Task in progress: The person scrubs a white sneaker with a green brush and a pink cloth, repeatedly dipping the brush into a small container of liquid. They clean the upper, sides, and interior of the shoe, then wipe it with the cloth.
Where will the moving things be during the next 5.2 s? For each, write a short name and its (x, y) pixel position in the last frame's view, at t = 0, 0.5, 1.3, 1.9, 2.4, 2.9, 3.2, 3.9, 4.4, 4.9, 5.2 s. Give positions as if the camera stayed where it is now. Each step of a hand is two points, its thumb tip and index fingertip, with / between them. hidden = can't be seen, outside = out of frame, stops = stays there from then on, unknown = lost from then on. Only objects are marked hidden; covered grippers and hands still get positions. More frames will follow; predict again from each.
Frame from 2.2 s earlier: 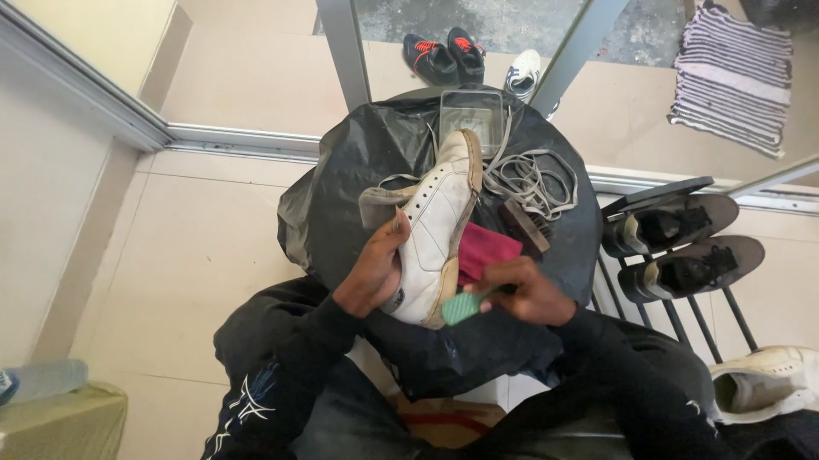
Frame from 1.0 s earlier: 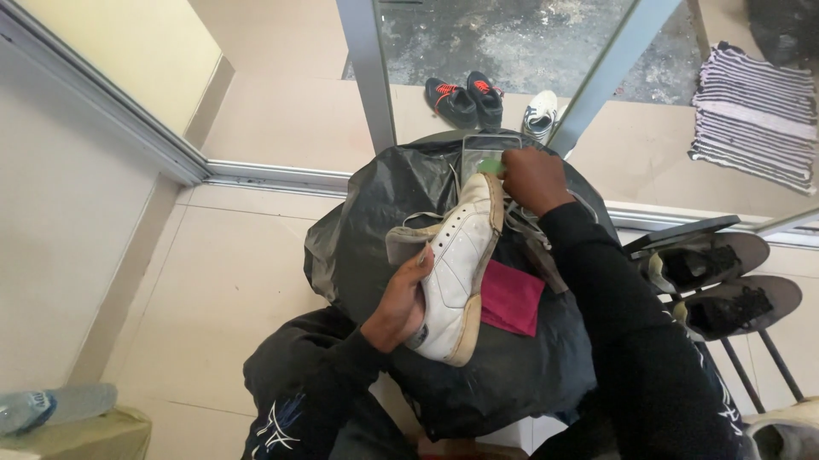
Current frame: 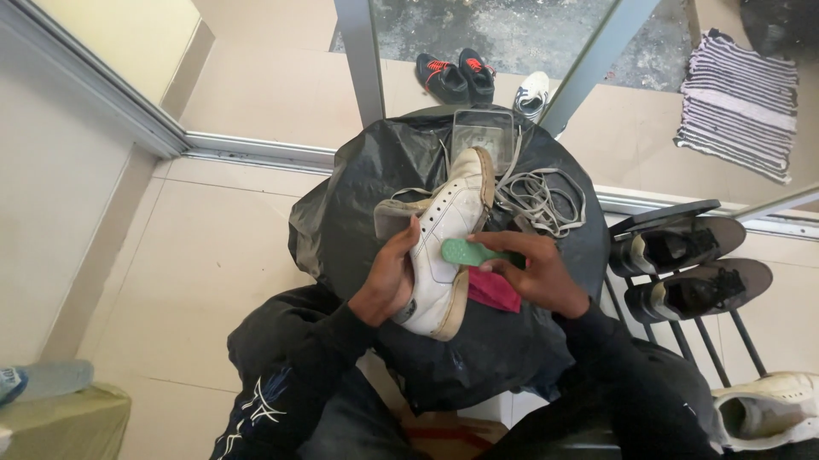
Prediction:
green scrubbing brush: (468, 253) (451, 298) (448, 247) (461, 282) (450, 325) (454, 288) (458, 284) (433, 318) (429, 324) (435, 345) (435, 349)
left hand: (417, 212)/(448, 213) (397, 211)/(446, 209) (386, 212)/(449, 208) (395, 217)/(440, 212) (395, 215)/(440, 210) (397, 214)/(442, 210) (407, 219)/(444, 220) (400, 215)/(445, 212) (396, 216)/(447, 209) (411, 219)/(448, 219) (425, 224)/(449, 222)
right hand: (476, 263)/(469, 235) (458, 304)/(452, 284) (457, 256)/(451, 238) (472, 291)/(467, 279) (481, 343)/(461, 319) (469, 300)/(462, 288) (472, 300)/(464, 286) (471, 333)/(446, 314) (465, 332)/(440, 319) (472, 350)/(447, 344) (469, 349)/(449, 342)

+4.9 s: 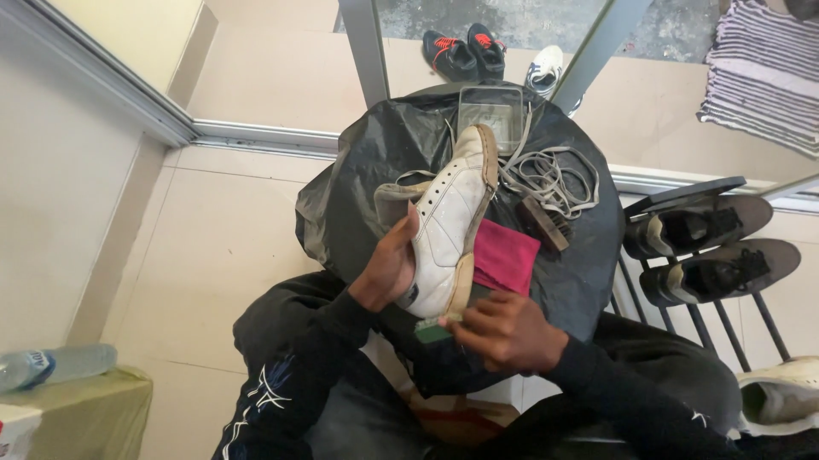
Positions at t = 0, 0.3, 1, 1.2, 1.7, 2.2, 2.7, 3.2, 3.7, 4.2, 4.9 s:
white sneaker: (452, 220) (454, 224) (477, 192) stops
green scrubbing brush: (436, 331) (437, 335) (476, 299) (482, 291) (489, 272) (465, 300) (485, 282) (468, 301) (486, 280) (456, 300) (464, 291)
left hand: (411, 202)/(450, 202) (426, 207)/(452, 205) (445, 176)/(473, 171) (449, 180)/(475, 173) (450, 183)/(474, 181) (447, 181)/(470, 183) (476, 220)/(460, 258) (480, 228)/(449, 269) (478, 227)/(451, 270) (474, 226)/(450, 270) (477, 220)/(458, 271)
right hand: (474, 336)/(449, 330) (471, 335)/(451, 327) (497, 299)/(488, 294) (500, 291)/(496, 289) (523, 275)/(508, 276) (500, 307)/(480, 297) (506, 279)/(493, 278) (479, 304)/(484, 303) (503, 287)/(504, 283) (473, 313)/(470, 307) (483, 312)/(482, 297)

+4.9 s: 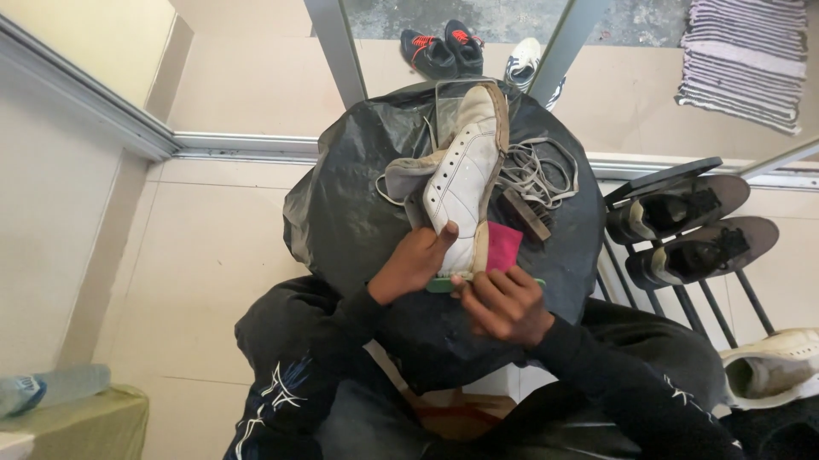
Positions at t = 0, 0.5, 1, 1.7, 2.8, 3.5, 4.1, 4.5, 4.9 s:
white sneaker: (462, 185) (464, 183) (464, 185) (463, 183) (416, 208) (429, 213) (435, 212) stops
green scrubbing brush: (448, 285) (437, 289) (430, 290) (456, 290) (458, 114) (526, 202) (488, 281) (490, 279) (457, 303)
left hand: (456, 214)/(443, 266) (446, 205)/(451, 263) (446, 208)/(463, 256) (469, 224)/(447, 268) (467, 232)/(444, 274) (470, 283)/(467, 259) (456, 270)/(451, 277) (461, 264)/(454, 273) (462, 260)/(454, 272)
right hand: (467, 305)/(465, 291) (459, 311)/(451, 292) (450, 304)/(443, 292) (479, 309)/(469, 296) (470, 119)/(479, 120) (525, 217)/(533, 190) (489, 287)/(497, 276) (495, 284)/(503, 278) (467, 309)/(473, 304)

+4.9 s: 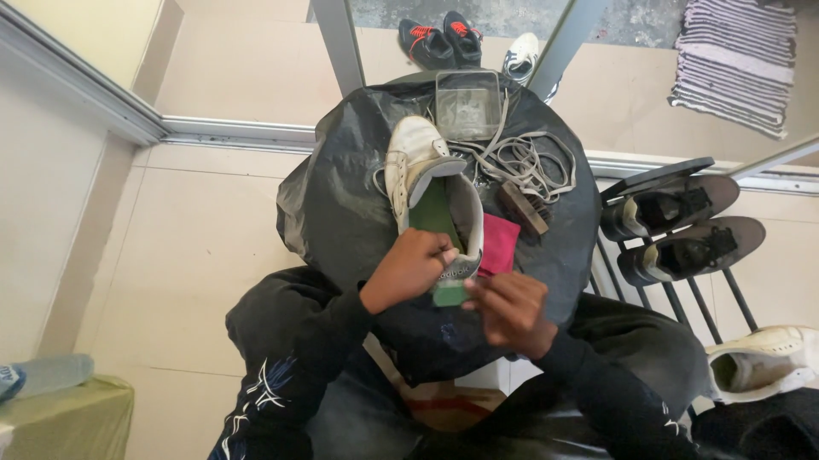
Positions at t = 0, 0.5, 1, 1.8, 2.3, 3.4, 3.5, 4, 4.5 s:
green scrubbing brush: (453, 294) (472, 266) (461, 278) (475, 102) (485, 95) (459, 281) (465, 268) (463, 274) (441, 293)
left hand: (458, 251)/(450, 263) (457, 249)/(447, 261) (456, 249)/(448, 263) (460, 262)/(446, 262) (445, 266)/(439, 264) (446, 262)/(445, 263) (446, 261)/(446, 262) (445, 260)/(445, 265) (448, 266)/(450, 274)
right hand: (463, 300)/(468, 295) (484, 276)/(487, 267) (475, 283)/(474, 278) (477, 112)/(493, 109) (490, 93)/(500, 105) (467, 284)/(472, 276) (474, 274)/(481, 265) (475, 277)/(481, 274) (468, 320)/(460, 293)

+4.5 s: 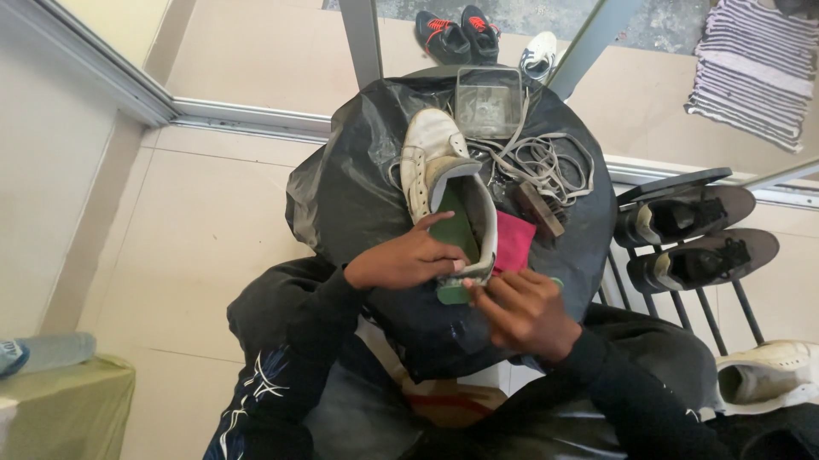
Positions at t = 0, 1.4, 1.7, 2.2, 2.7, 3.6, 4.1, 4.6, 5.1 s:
green scrubbing brush: (457, 293) (486, 295) (478, 297) (485, 285) (473, 292) (478, 238) (516, 166) (480, 108) (485, 90)
left hand: (465, 267)/(466, 274) (478, 266)/(458, 267) (477, 266)/(456, 267) (478, 266)/(455, 268) (480, 261)/(457, 263) (471, 196)/(455, 222) (469, 206)/(453, 234) (501, 260)/(482, 263) (490, 276)/(467, 274)
right hand: (485, 321)/(475, 294) (506, 305)/(503, 296) (500, 303)/(504, 305) (504, 287)/(504, 289) (495, 300)/(490, 295) (504, 271)/(498, 241) (516, 185)/(533, 167) (484, 114)/(499, 112) (490, 103)/(501, 107)

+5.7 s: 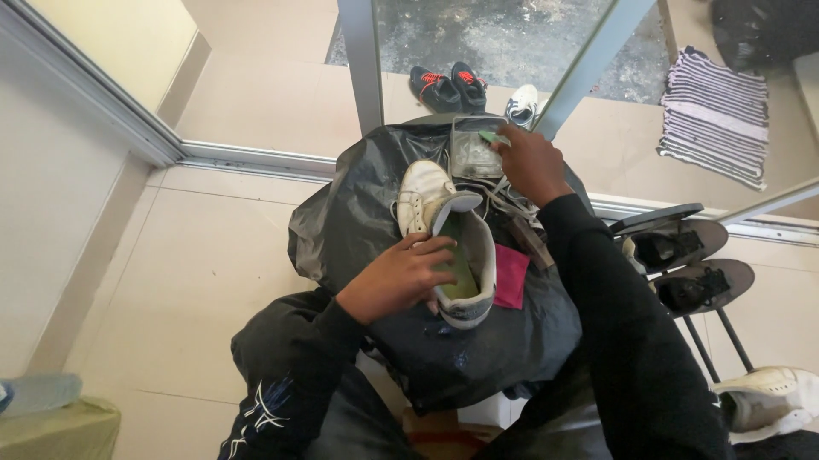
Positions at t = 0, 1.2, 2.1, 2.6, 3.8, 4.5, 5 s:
white sneaker: (447, 241) (434, 250) (408, 254) stops
green scrubbing brush: (494, 138) (545, 172) (500, 254) (507, 233) (509, 243) (469, 266) (484, 257)
left hand: (434, 306)/(450, 278) (463, 227)/(452, 231) (477, 226)/(462, 236) (478, 225)/(463, 234) (479, 223)/(463, 229) (479, 223)/(462, 227) (468, 229)/(463, 227)
right hand: (496, 144)/(499, 134) (550, 186)/(552, 163) (496, 267)/(507, 251) (509, 247)/(515, 233) (519, 260)/(513, 240) (482, 281)/(475, 265) (495, 273)/(489, 253)

